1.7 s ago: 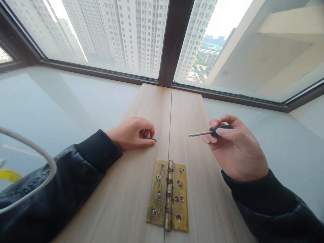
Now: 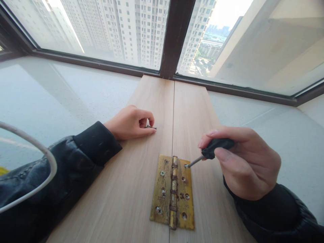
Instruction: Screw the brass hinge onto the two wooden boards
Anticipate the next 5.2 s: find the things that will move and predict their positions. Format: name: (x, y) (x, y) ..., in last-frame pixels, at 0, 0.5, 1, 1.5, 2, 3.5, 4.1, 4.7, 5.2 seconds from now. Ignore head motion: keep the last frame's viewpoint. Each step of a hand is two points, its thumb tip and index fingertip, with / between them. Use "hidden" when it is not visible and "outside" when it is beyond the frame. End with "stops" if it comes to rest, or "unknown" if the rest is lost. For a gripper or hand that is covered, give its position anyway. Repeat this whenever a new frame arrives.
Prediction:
black-handled screwdriver: (209, 153) (206, 164) (205, 163) (207, 160) (208, 158) (213, 153) stops
small metal screw: (152, 128) (152, 129) (152, 130) (153, 133) (153, 130) (183, 178) hidden hidden (186, 181)
left hand: (154, 130)/(150, 128) (149, 132)/(152, 130) (149, 132)/(152, 130) (148, 134)/(151, 133) (148, 131)/(149, 130) (183, 172)/(182, 178) (185, 175)/(185, 185) (186, 176)/(193, 187) (189, 181)/(189, 185)
right hand: (211, 149)/(210, 136) (227, 164)/(212, 150) (216, 174)/(212, 155) (225, 160)/(220, 144) (225, 149)/(219, 140) (223, 138)/(217, 134) (225, 137)/(218, 133) (221, 136)/(216, 132) (223, 137)/(215, 132)

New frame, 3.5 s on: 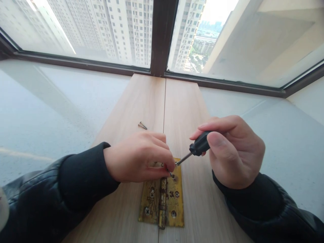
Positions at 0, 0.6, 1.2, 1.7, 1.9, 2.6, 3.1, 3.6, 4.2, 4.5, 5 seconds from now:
small metal screw: (172, 175) hidden hidden (175, 179) (176, 181) (176, 178) stops
left hand: (171, 170)/(170, 176) (174, 173)/(174, 182) (174, 174)/(181, 184) (177, 178)/(178, 182) (171, 175)/(181, 185) (181, 180)/(176, 181) (183, 182)/(177, 177) (181, 182)/(178, 178) (181, 182)/(176, 176) (181, 177)/(175, 180) (181, 179)/(172, 178)

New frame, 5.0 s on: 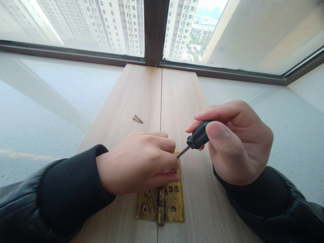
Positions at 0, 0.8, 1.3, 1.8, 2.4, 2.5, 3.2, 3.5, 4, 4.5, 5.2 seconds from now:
left hand: (180, 174)/(171, 173) (180, 175)/(170, 174) (175, 171)/(171, 178) (175, 172)/(173, 173) (175, 167)/(170, 179) (174, 168)/(170, 180) (178, 174)/(172, 177) (181, 171)/(178, 175) (180, 173)/(181, 179) (179, 170)/(180, 177) (175, 168)/(177, 174)
right hand: (204, 123)/(198, 118) (204, 121)/(198, 117) (205, 122)/(199, 116) (204, 127)/(199, 119) (206, 122)/(200, 117) (205, 122)/(198, 117) (196, 133)/(197, 116) (197, 132)/(197, 115) (198, 131)/(198, 115) (194, 127)/(194, 115) (197, 125)/(195, 114)

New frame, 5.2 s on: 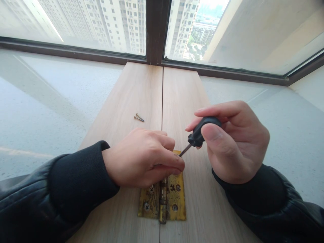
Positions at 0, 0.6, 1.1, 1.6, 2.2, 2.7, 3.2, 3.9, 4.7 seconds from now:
black-handled screwdriver: (196, 138) (196, 139) (196, 138) (196, 139) (197, 139) (196, 139) (213, 140) hidden hidden
left hand: (176, 167)/(178, 174) (178, 171)/(176, 174) (178, 173)/(169, 183) (183, 177)/(178, 178) (181, 176)/(176, 173) (181, 173)/(174, 179) (150, 111)/(141, 116) (139, 122)/(136, 123) (140, 121)/(136, 122)
right hand: (200, 125)/(197, 114) (198, 128)/(196, 117) (197, 125)/(195, 117) (196, 127)/(195, 116) (196, 127)/(196, 117) (197, 126)/(197, 117) (234, 123)/(226, 111) unknown

